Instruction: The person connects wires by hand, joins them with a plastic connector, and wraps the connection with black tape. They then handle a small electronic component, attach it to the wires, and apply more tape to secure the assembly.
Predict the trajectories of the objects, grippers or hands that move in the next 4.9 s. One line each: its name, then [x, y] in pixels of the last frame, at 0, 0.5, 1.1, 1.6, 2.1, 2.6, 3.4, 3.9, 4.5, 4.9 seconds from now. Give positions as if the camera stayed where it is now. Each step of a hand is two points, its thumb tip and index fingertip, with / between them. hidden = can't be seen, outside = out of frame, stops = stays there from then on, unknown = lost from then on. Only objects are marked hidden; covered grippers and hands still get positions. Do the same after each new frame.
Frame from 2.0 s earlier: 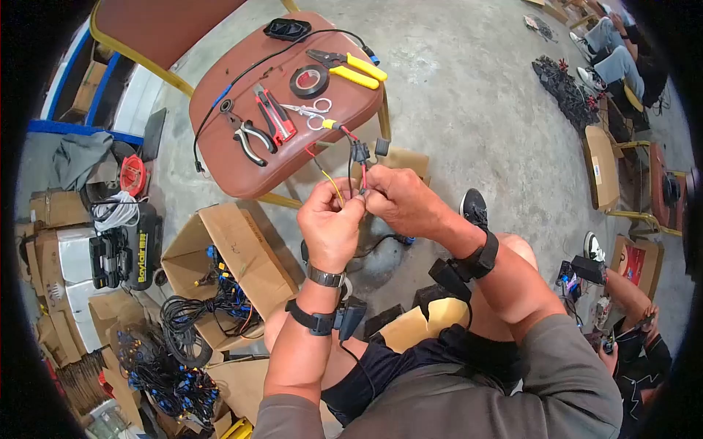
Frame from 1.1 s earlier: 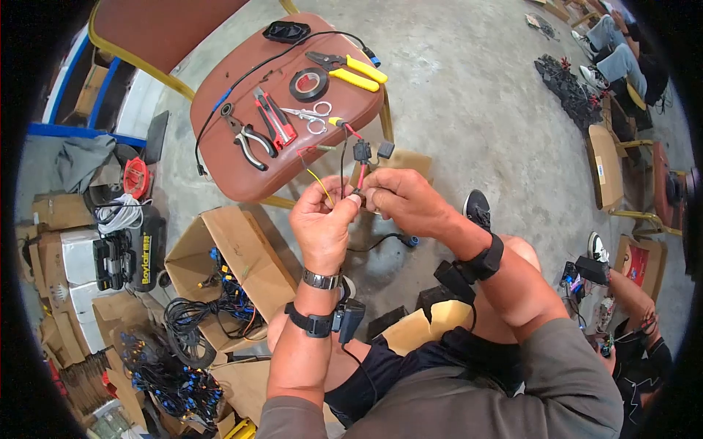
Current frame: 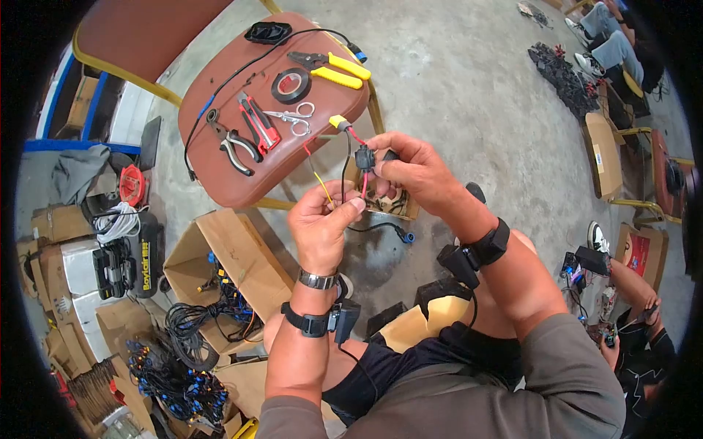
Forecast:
wire harness with yellow connector and black fuse holder: [365, 165] [358, 164] [353, 182] [354, 184] [357, 193] [365, 197] [372, 195] [365, 165] [352, 173] [345, 185]
left hand: [356, 201]/[346, 183] [341, 196]/[338, 176] [350, 188]/[347, 177] [350, 191]/[340, 168] [355, 201]/[351, 180] [362, 208]/[359, 194] [373, 202]/[368, 191] [366, 172]/[358, 159] [354, 182]/[344, 166] [346, 196]/[336, 174]
right hand: [380, 167]/[366, 150] [373, 166]/[357, 148] [363, 191]/[351, 166] [370, 194]/[360, 179] [373, 203]/[362, 174] [384, 208]/[368, 186] [392, 198]/[388, 190] [381, 167]/[376, 156] [368, 174]/[362, 165] [360, 185]/[351, 175]

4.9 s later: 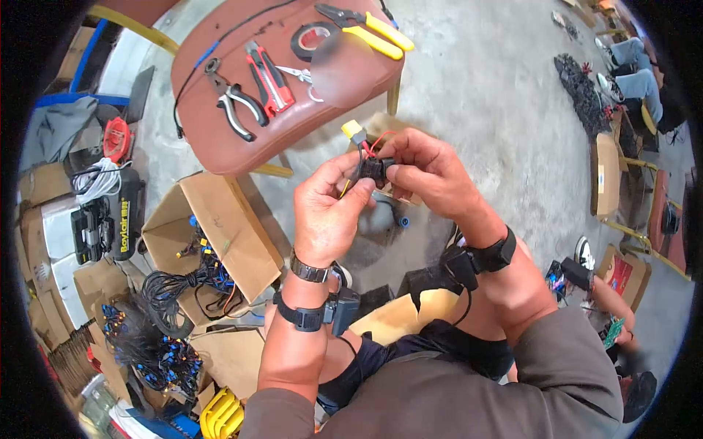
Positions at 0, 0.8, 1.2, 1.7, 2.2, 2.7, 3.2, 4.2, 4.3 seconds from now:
wire harness with yellow connector and black fuse holder: [371, 169] [357, 171] [347, 163] [319, 167] [310, 177] [312, 188] [308, 196] [293, 240] [294, 239]
left hand: [370, 182]/[361, 154] [341, 182]/[350, 152] [329, 181]/[325, 136] [302, 175]/[291, 143] [279, 168]/[280, 146] [287, 169]/[295, 157] [253, 161]/[284, 169] [243, 188]/[254, 214] [244, 188]/[257, 211]
right hand: [390, 173]/[380, 159] [379, 225]/[361, 192] [366, 228]/[357, 219] [377, 207]/[368, 216] [367, 218]/[365, 232] [353, 245]/[362, 246] [357, 247]/[362, 241] [356, 290]/[370, 285] [356, 292]/[371, 285]

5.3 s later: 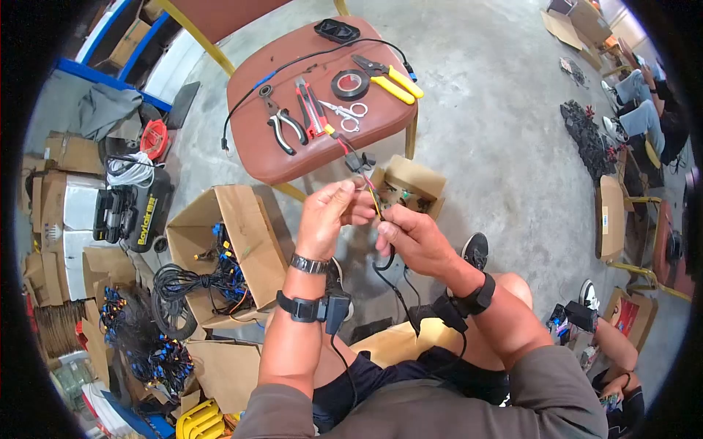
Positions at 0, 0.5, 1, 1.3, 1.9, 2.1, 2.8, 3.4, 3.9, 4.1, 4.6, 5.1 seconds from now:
wire harness with yellow connector and black fuse holder: [360, 171] [363, 165] [345, 180] [343, 187] [336, 196] [342, 194] [363, 177] [370, 176] [371, 176] [367, 180] [357, 182] [353, 183]
left hand: [346, 181]/[361, 183] [340, 183]/[344, 167] [329, 180]/[322, 161] [309, 172]/[300, 157] [317, 172]/[300, 151] [320, 172]/[300, 149] [434, 302]/[438, 288] [454, 304]/[463, 288] [451, 300]/[467, 280] [446, 299]/[464, 279] [435, 295]/[455, 275] [434, 296]/[453, 276]
right hand: [381, 225]/[382, 232] [382, 219]/[380, 226] [374, 229]/[375, 235] [373, 235]/[375, 242] [369, 248]/[367, 255] [374, 241]/[370, 249] [388, 219]/[385, 226] [397, 221]/[392, 228] [399, 221]/[396, 229] [397, 223]/[395, 232] [389, 224]/[389, 230] [386, 225]/[387, 235]

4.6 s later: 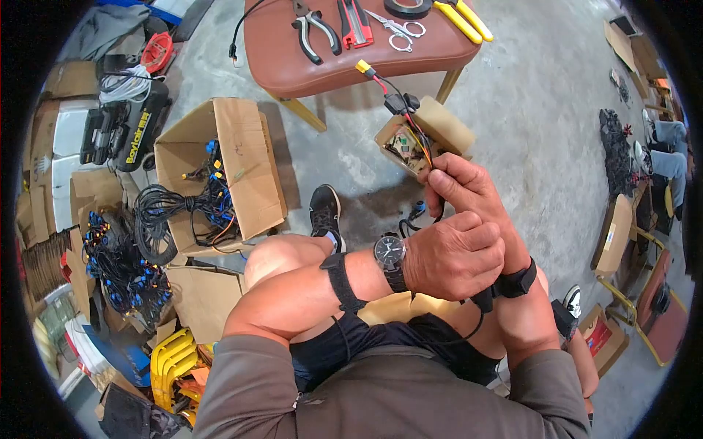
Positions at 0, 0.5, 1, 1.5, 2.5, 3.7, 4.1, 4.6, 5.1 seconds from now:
wire harness with yellow connector and black fuse holder: [401, 111] [396, 112] [393, 121] [426, 95] [485, 153] [488, 134] [498, 137] [503, 137] [507, 140]
left hand: [464, 273]/[494, 257] [463, 273]/[492, 258] [458, 284]/[489, 269] [427, 159]/[434, 155] [455, 196]/[452, 199] [424, 148]/[432, 158] [442, 177]/[441, 173] [455, 182]/[454, 172] [448, 195]/[450, 190]
right hand: [432, 174]/[427, 181] [428, 174]/[424, 186] [424, 186]/[421, 198] [449, 180]/[433, 182] [506, 135]/[493, 131] [521, 134]/[500, 119] [526, 131]/[511, 115] [490, 137]/[491, 133] [499, 139]/[493, 145]

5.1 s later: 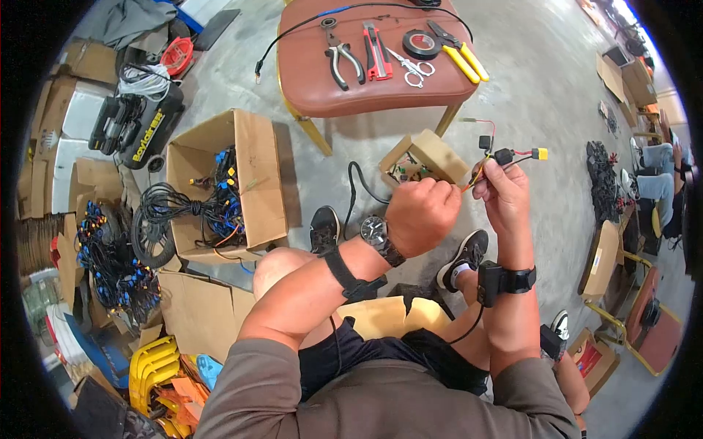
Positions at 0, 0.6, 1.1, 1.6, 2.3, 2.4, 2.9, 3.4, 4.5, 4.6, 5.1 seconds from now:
wire harness with yellow connector and black fuse holder: [497, 160] [495, 165] [497, 161] [463, 153] [469, 141] [472, 139] [475, 149] [477, 160] [470, 170] [468, 170] [452, 139]
left hand: [448, 205]/[451, 200] [447, 210]/[448, 202] [448, 196]/[451, 186] [449, 165]/[452, 162] [453, 150]/[457, 146] [453, 153]/[458, 148] [451, 163]/[459, 146] [456, 182]/[462, 158] [457, 176]/[456, 172] [455, 173]/[453, 173] [439, 144]/[437, 147]
right hand: [490, 160]/[486, 166] [490, 168]/[483, 174] [486, 164]/[481, 164] [464, 165]/[458, 166] [481, 135]/[476, 134] [483, 133]/[477, 133] [483, 136]/[480, 138] [492, 144]/[488, 144] [486, 154]/[478, 159] [487, 154]/[478, 161] [505, 150]/[498, 141]

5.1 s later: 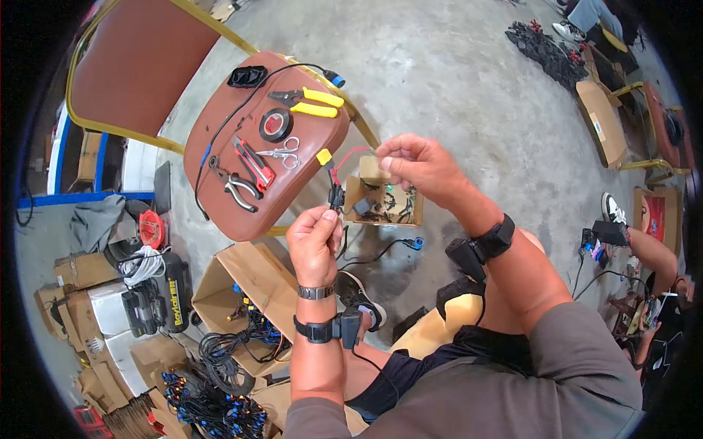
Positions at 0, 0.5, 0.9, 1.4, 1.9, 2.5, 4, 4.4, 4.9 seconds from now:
wire harness with yellow connector and black fuse holder: [336, 198] [363, 209] [352, 222] [293, 216] [237, 231] [219, 245] [276, 253] [273, 257] [286, 250]
left hand: [329, 211]/[333, 211] [351, 222]/[352, 221] [342, 239]/[346, 234] [295, 233]/[299, 233] [243, 245]/[248, 246] [228, 254]/[232, 258] [278, 265]/[281, 259] [278, 270]/[281, 264] [287, 266]/[291, 263]
right hand: [387, 162]/[379, 156] [383, 163]/[376, 162] [377, 159]/[370, 147] [318, 162]/[318, 156] [292, 157]/[287, 150] [292, 159]/[288, 150] [380, 245]/[377, 250] [378, 241]/[382, 249] [374, 250]/[371, 250]

